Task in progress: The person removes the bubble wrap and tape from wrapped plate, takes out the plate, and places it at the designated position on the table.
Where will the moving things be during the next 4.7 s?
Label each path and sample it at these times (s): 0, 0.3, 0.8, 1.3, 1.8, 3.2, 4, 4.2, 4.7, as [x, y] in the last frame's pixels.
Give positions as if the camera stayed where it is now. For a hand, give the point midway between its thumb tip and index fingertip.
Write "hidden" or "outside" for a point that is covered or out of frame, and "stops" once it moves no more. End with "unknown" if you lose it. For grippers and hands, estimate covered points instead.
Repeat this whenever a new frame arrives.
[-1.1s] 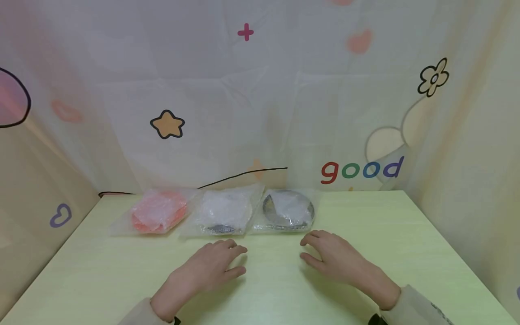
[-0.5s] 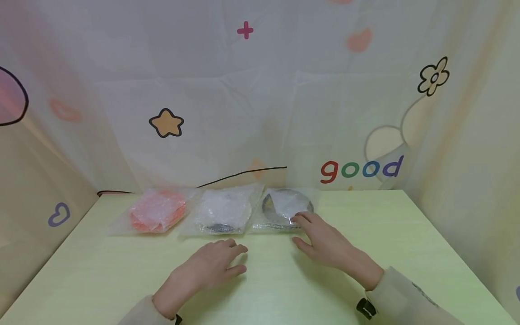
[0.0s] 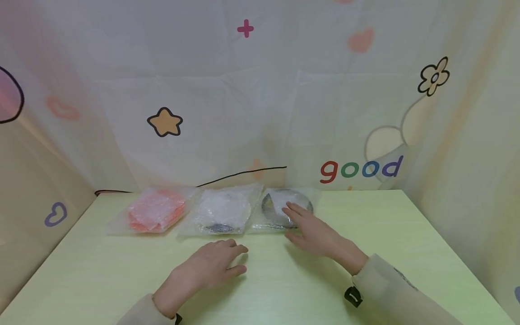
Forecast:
round yellow plate with dark rim: [287, 209] [287, 209] [287, 209] [288, 212] [288, 215] [289, 223] [287, 233] [286, 236] [282, 243]
clear bubble wrap sheet: [283, 210] [283, 210] [284, 210] [284, 214] [284, 218] [284, 228] [283, 239] [282, 242] [280, 252]
left hand: [250, 255] [250, 255] [251, 253] [252, 252] [252, 252] [256, 241] [255, 238] stops
right hand: [286, 217] [284, 216] [286, 220] [288, 222] [290, 220] [295, 226] [298, 235] [298, 238] [294, 243]

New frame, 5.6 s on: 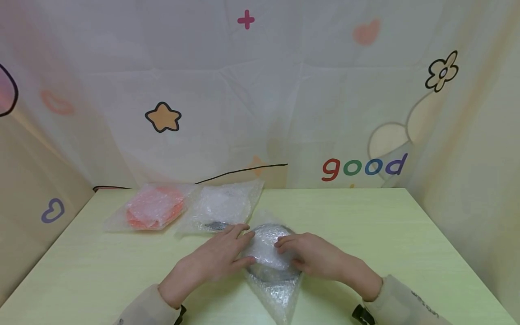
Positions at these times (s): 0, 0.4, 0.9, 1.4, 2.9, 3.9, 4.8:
right hand: [287, 251] [285, 253] [288, 250] [295, 253] [301, 252] [301, 254] [299, 257]

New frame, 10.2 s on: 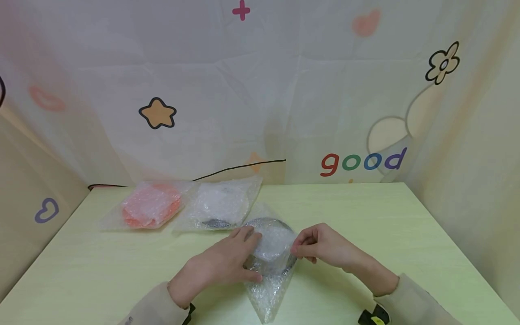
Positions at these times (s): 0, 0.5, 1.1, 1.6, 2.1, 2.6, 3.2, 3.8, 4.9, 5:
left hand: [264, 249] [266, 246] [267, 251] [267, 251] [274, 246] [275, 246] [275, 245] [270, 241] [269, 232] [268, 231]

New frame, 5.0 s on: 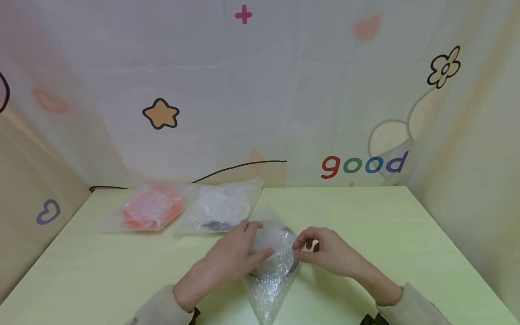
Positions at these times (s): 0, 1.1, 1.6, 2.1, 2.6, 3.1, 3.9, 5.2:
left hand: [269, 233] [260, 221] [255, 216] [246, 214] [247, 207] [250, 199] [272, 218] [245, 225]

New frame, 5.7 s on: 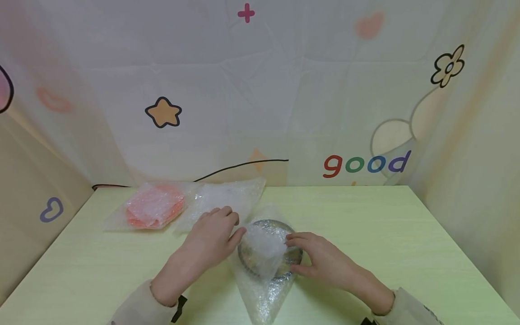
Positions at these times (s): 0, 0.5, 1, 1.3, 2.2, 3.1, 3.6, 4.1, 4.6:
clear bubble wrap sheet: [265, 259] [262, 261] [258, 265] [256, 267] [246, 270] [234, 274] stops
left hand: [244, 224] [244, 228] [243, 233] [242, 236] [230, 249] [218, 251] [226, 253] [231, 250] [231, 253]

